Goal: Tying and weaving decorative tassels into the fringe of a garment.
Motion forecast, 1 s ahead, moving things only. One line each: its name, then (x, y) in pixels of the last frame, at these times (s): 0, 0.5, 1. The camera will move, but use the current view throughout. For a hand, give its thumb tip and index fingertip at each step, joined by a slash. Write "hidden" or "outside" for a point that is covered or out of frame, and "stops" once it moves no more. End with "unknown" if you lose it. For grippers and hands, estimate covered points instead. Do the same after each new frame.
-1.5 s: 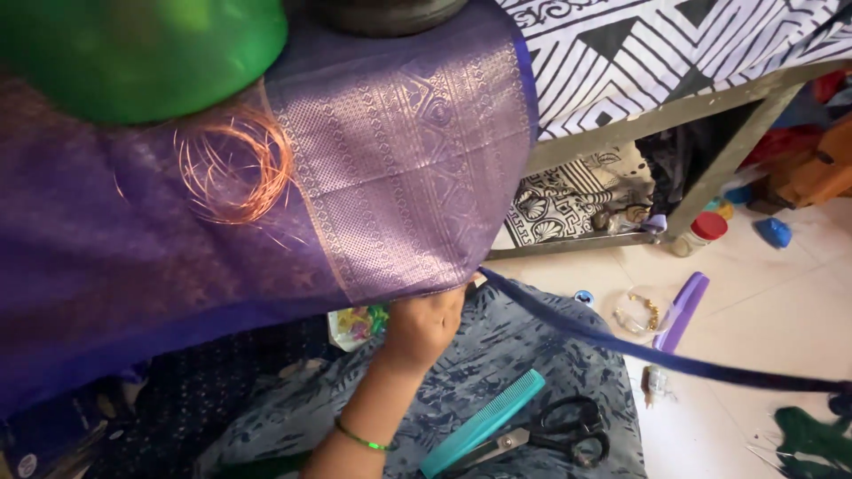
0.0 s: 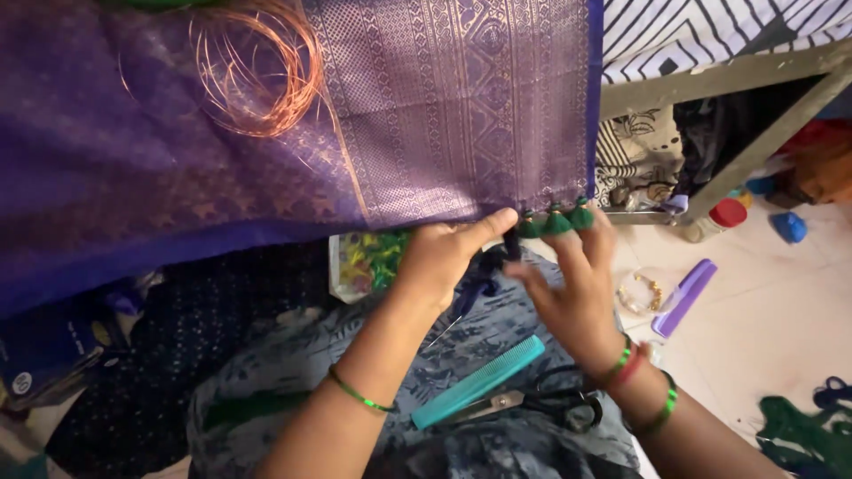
teal comb: (478, 382) (473, 378) (599, 284)
right hand: (513, 268)/(529, 241) (489, 401)/(477, 388) (608, 272)/(565, 262)

